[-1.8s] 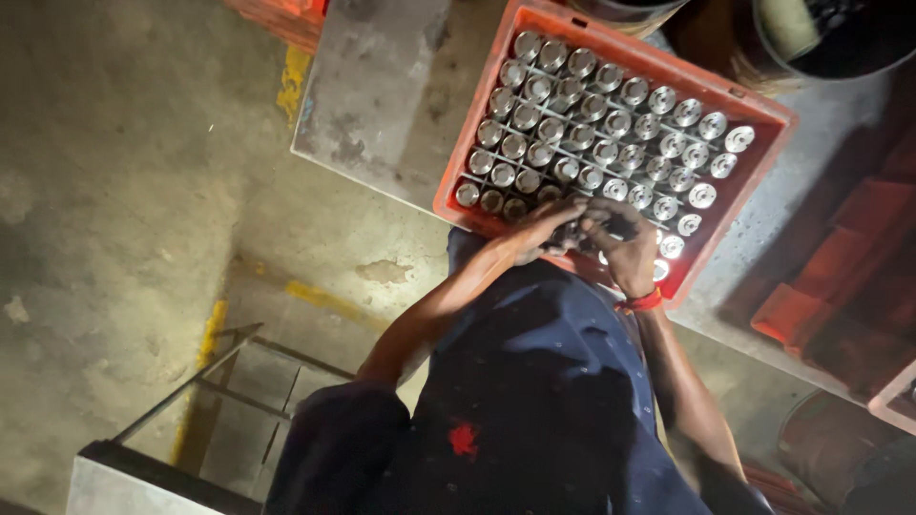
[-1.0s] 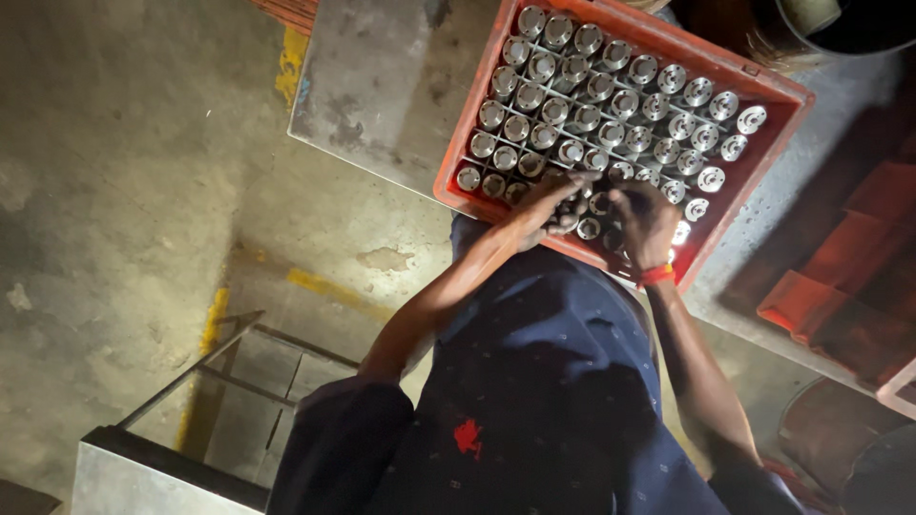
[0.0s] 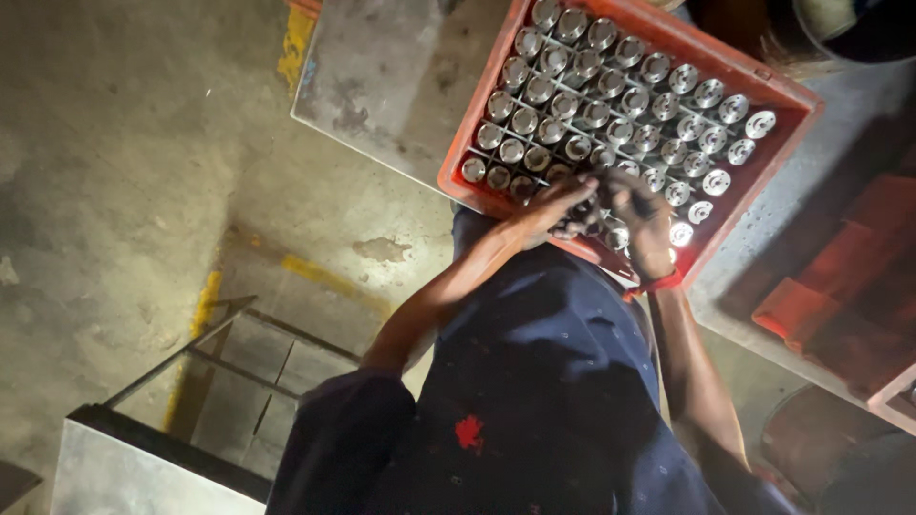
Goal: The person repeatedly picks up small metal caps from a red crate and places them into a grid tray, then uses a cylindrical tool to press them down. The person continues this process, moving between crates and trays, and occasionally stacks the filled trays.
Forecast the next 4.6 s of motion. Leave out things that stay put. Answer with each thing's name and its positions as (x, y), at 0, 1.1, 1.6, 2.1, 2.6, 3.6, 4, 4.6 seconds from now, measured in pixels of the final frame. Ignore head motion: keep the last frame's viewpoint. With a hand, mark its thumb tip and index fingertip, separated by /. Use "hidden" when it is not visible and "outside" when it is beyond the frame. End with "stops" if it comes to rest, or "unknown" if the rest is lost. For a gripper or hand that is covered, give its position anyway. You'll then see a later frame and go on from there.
handful of small metal caps: (578, 215) (542, 165) (534, 172) (564, 179) (568, 172) (580, 209) (566, 195) (591, 223)
left hand: (590, 183)/(599, 193) (557, 139)/(566, 124) (535, 139)/(541, 152) (562, 143)/(572, 155) (576, 150)/(575, 142) (600, 190)/(605, 194) (571, 164)/(584, 174) (610, 204)/(619, 198)
right hand: (619, 189)/(615, 176) (555, 160)/(562, 146) (644, 110)/(652, 97) (651, 120)/(653, 117) (567, 187)/(574, 169) (594, 200)/(584, 190) (638, 215)/(645, 211) (615, 212)/(616, 190)

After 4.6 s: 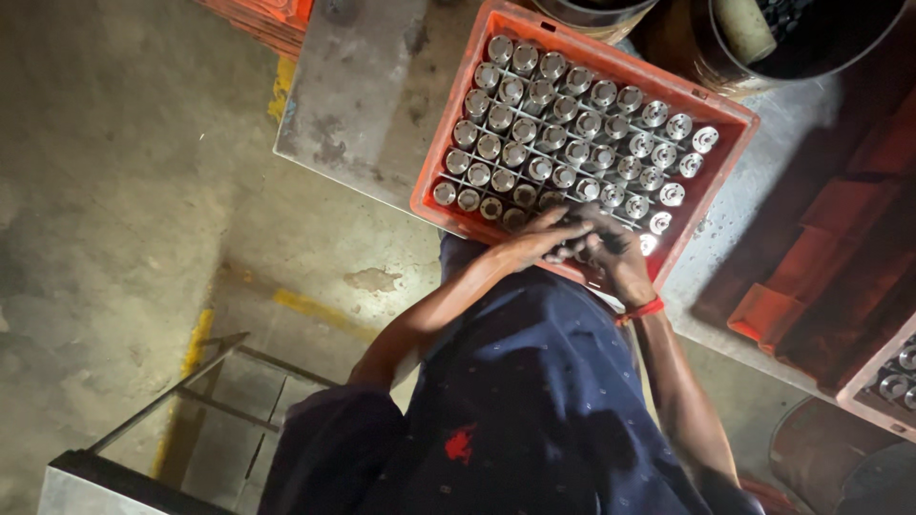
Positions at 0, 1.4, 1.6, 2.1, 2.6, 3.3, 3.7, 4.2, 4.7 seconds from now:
handful of small metal caps: (570, 243) (555, 219) (563, 222) (547, 219) (569, 225) (550, 216) (565, 248) (567, 232) (560, 256)
left hand: (585, 224)/(594, 218) (560, 191)/(564, 198) (569, 196)/(579, 194) (552, 195)/(566, 201) (582, 202)/(587, 192) (554, 189)/(565, 191) (577, 233)/(586, 229) (578, 214)/(591, 210) (563, 234)/(580, 229)
right hand: (591, 231)/(591, 211) (636, 147)/(648, 146) (637, 168)/(641, 164) (642, 144)/(657, 140) (582, 210)/(574, 188) (667, 91)/(681, 88) (618, 241)/(620, 232) (625, 228)/(630, 212) (638, 218)/(646, 212)

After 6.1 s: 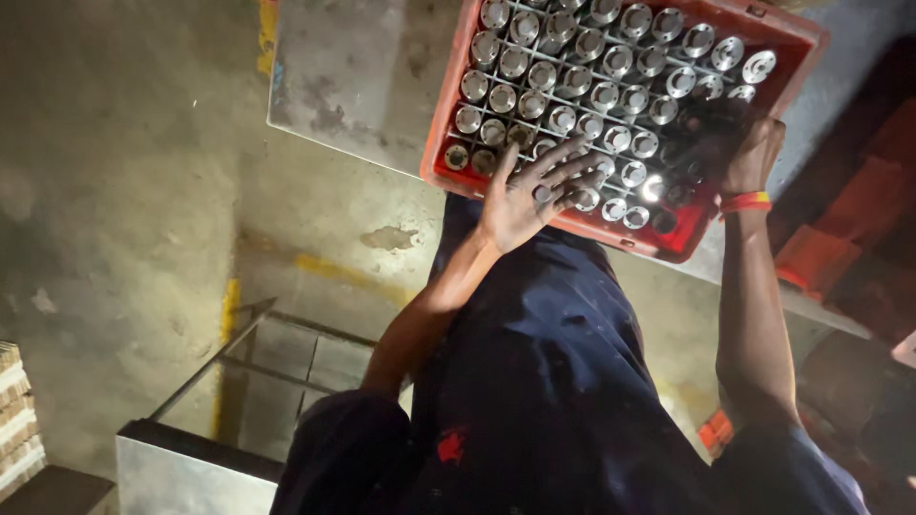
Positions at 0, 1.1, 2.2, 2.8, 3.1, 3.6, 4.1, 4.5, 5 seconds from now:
handful of small metal caps: hidden hidden hidden outside outside (607, 143) (565, 160) (580, 170) (582, 182)
left hand: (514, 142)/(583, 142) (544, 110)/(612, 105) outside outside outside (619, 109)/(637, 78) (565, 131)/(583, 129) (585, 142)/(609, 125) (597, 165)/(605, 166)
right hand: (701, 128)/(705, 114) (680, 115)/(694, 105) (721, 86)/(731, 74) (701, 88)/(712, 78) (701, 80)/(714, 68) (624, 139)/(632, 117) (711, 67)/(716, 62) (720, 48)/(732, 48) (660, 186)/(666, 176)

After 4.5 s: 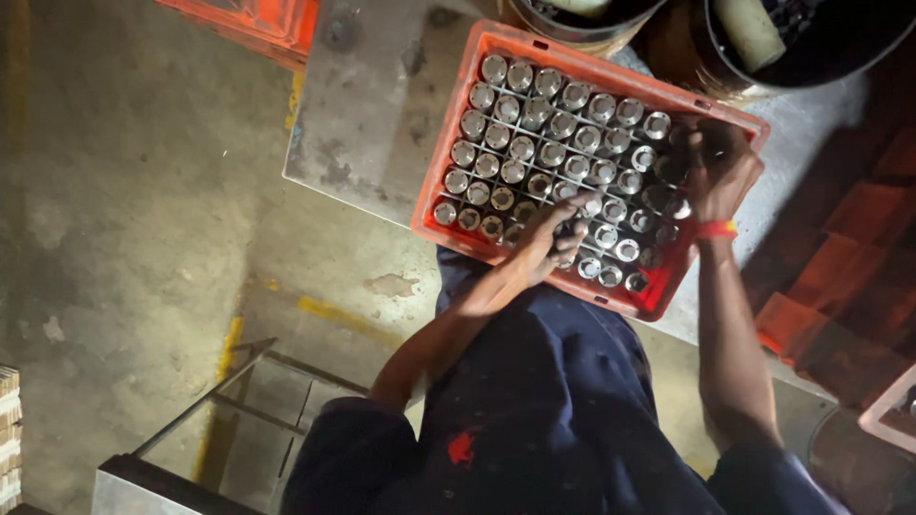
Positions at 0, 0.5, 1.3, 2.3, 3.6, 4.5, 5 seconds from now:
handful of small metal caps: (567, 235) (571, 246) (599, 267) (581, 254) (559, 236) (552, 237) (546, 232)
left hand: (571, 210)/(594, 196) (584, 231)/(593, 232) (616, 260)/(628, 243) (596, 240)/(609, 227) (561, 204)/(577, 216) (554, 204)/(567, 211) (546, 192)/(568, 201)
right hand: (691, 135)/(704, 135) (642, 254)/(648, 244) (617, 265)/(620, 250) (637, 244)/(643, 234) (709, 176)/(717, 162) (720, 142)/(745, 143) (746, 126)/(763, 136)

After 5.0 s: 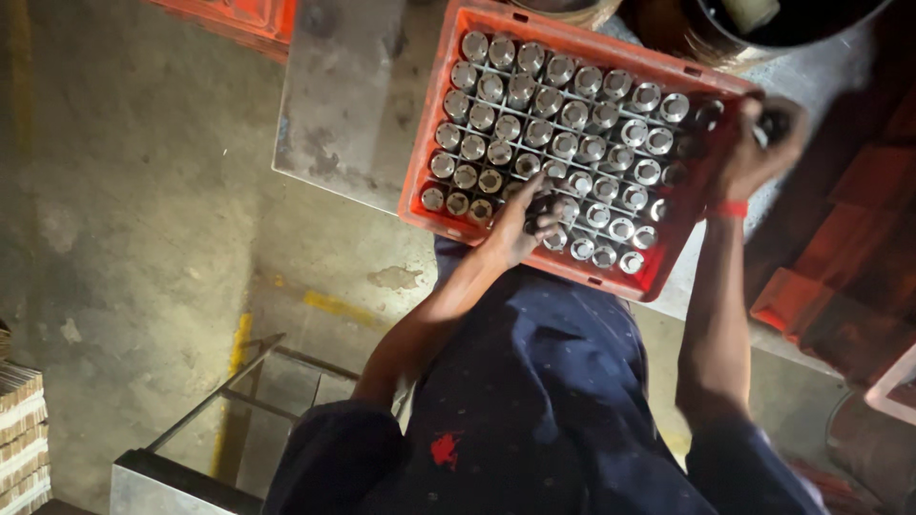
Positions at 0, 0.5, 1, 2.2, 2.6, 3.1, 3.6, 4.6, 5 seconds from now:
cream cylindrical pressing tool: hidden outside outside (662, 257) (693, 277) (695, 259) (730, 266) (745, 223) (703, 218)
left hand: (539, 175)/(563, 183) outside outside (599, 232)/(606, 262) (470, 141)/(429, 117) (467, 141)/(427, 122) (465, 141)/(423, 120) stops
right hand: (746, 95)/(764, 105) (721, 144)/(728, 141) (732, 151)/(750, 145) (641, 275)/(733, 229) (658, 275)/(716, 260) (663, 264)/(678, 253) (701, 274)/(728, 258) (688, 227)/(727, 211) (709, 217)/(757, 192)

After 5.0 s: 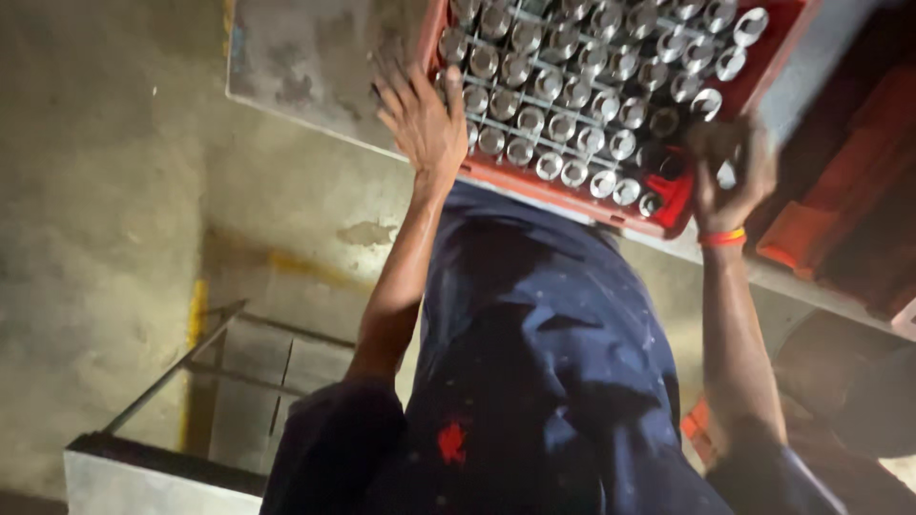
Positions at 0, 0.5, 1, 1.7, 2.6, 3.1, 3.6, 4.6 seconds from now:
cream cylindrical pressing tool: (723, 143) (814, 105) (848, 71) (759, 1) outside outside outside (703, 54)
left hand: (453, 69)/(403, 40) (450, 74)/(408, 48) (451, 76)/(407, 47) (452, 73)/(405, 43) (460, 72)/(414, 42) (460, 68)/(414, 39) (457, 64)/(416, 35) (460, 57)/(419, 28)
right hand: (726, 143)/(785, 111) (738, 108)/(778, 79) (806, 72)/(896, 54) (760, 10)/outside outside outside (727, 5)/outside (710, 46)/outside

